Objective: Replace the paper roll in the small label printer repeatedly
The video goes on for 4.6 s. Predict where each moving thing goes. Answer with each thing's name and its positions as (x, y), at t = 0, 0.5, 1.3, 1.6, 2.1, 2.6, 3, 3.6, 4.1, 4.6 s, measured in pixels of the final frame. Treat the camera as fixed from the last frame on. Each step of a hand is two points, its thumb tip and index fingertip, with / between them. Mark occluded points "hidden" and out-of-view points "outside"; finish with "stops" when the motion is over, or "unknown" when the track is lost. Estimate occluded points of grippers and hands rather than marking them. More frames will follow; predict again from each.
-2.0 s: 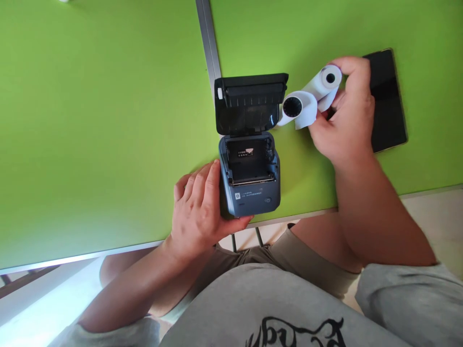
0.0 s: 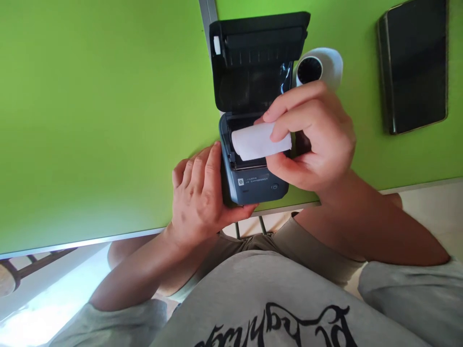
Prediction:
small dark label printer with hinged lid: (252, 164) (254, 161) (249, 151) (253, 149) (254, 149) (255, 153) stops
white paper roll with narrow core: (260, 141) (256, 135) (254, 151) (257, 156) (258, 159) (264, 179) stops
left hand: (259, 201)/(223, 141) (259, 202)/(223, 142) (252, 199)/(250, 161) (250, 201)/(256, 173) (252, 202)/(257, 179) (249, 200)/(256, 178) (253, 200)/(247, 155) (254, 201)/(247, 157) (254, 201)/(248, 159) (259, 203)/(244, 154)
right hand: (272, 143)/(271, 144) (268, 139)/(271, 147) (263, 171)/(267, 171) (293, 125)/(285, 134) (275, 135)/(292, 72) (319, 110)/(320, 138) (260, 143)/(311, 155) (259, 147)/(314, 154) (260, 148)/(311, 155) (248, 141)/(296, 149)

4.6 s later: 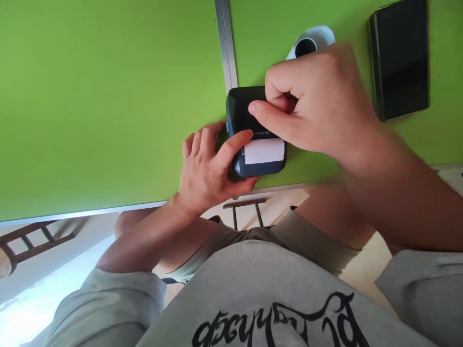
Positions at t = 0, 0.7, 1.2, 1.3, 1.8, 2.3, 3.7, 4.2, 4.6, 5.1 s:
white paper roll with narrow core: (264, 151) (264, 151) (264, 151) (264, 151) (264, 151) (264, 151) (258, 124) (312, 73) outside (349, 19)
left hand: (258, 178)/(246, 131) (256, 178)/(229, 117) (257, 176)/(231, 111) (257, 176)/(232, 115) (257, 174)/(226, 120) (257, 177)/(226, 121) (256, 177)/(230, 118) (259, 180)/(230, 115) stops
right hand: (251, 109)/(291, 113) (259, 122)/(318, 128) (268, 118)/(304, 148) (264, 121)/(302, 150) (275, 134)/(311, 116) unknown

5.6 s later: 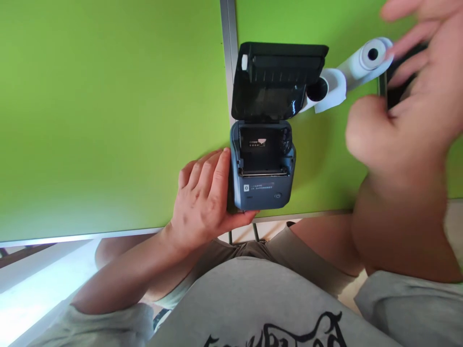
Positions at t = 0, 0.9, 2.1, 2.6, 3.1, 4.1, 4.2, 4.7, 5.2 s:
thin paper roll with wide black core: (320, 91) (318, 99) (315, 103) (324, 99) (288, 138) (274, 144) (272, 143) (263, 146) (262, 162)
left hand: (262, 214)/(232, 150) (263, 213)/(232, 150) (260, 211)/(232, 150) (260, 211)/(232, 148) (260, 211)/(231, 148) (261, 211)/(226, 151) (261, 211)/(226, 151) (260, 210)/(230, 151) (253, 207)/(260, 172)

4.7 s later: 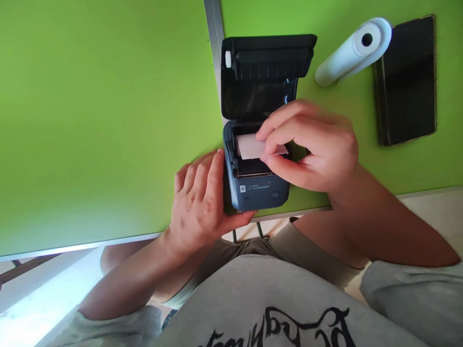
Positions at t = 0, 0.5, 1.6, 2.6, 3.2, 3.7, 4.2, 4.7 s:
thin paper roll with wide black core: (257, 146) (258, 161) (265, 184) (266, 189) stops
left hand: (259, 209)/(224, 152) (252, 207)/(256, 172) (246, 205)/(257, 190) (254, 211)/(248, 162) (258, 212)/(224, 147) stops
right hand: (264, 151)/(270, 161) (281, 172)/(275, 178) (387, 84)/(328, 71) (261, 163)/(254, 161) (258, 165)/(257, 143) (258, 168)/(257, 144) (261, 167)/(257, 145) (261, 170)/(255, 138)

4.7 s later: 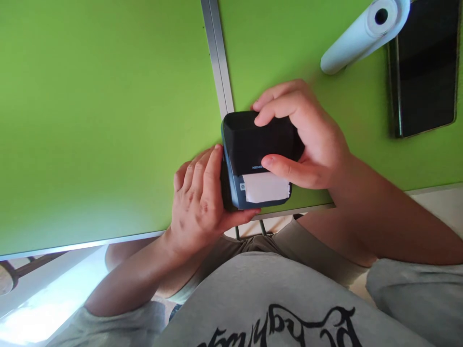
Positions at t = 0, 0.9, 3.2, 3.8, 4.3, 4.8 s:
thin paper roll with wide black core: (266, 187) (266, 187) (266, 187) (258, 156) (298, 119) (393, 33)
left hand: (262, 212)/(225, 145) (261, 213)/(232, 149) (261, 213)/(222, 143) (232, 200)/(206, 162) (210, 182)/(211, 182) (205, 184)/(206, 197)
right hand: (261, 167)/(255, 132) (283, 112)/(277, 119) (261, 114)/(269, 123) (257, 149)/(254, 135) unknown

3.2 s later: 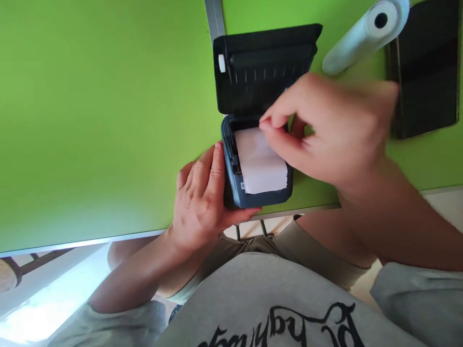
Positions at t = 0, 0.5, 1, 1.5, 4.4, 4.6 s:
thin paper roll with wide black core: (260, 156) (260, 155) (300, 119) (390, 37) (326, 74) (326, 74)
left hand: (262, 212)/(225, 142) (234, 198)/(210, 161) (213, 180)/(213, 181) (208, 181)/(208, 195) (229, 195)/(215, 217) (229, 195)/(216, 217)
right hand: (263, 114)/(271, 123) (259, 148)/(256, 135) unknown

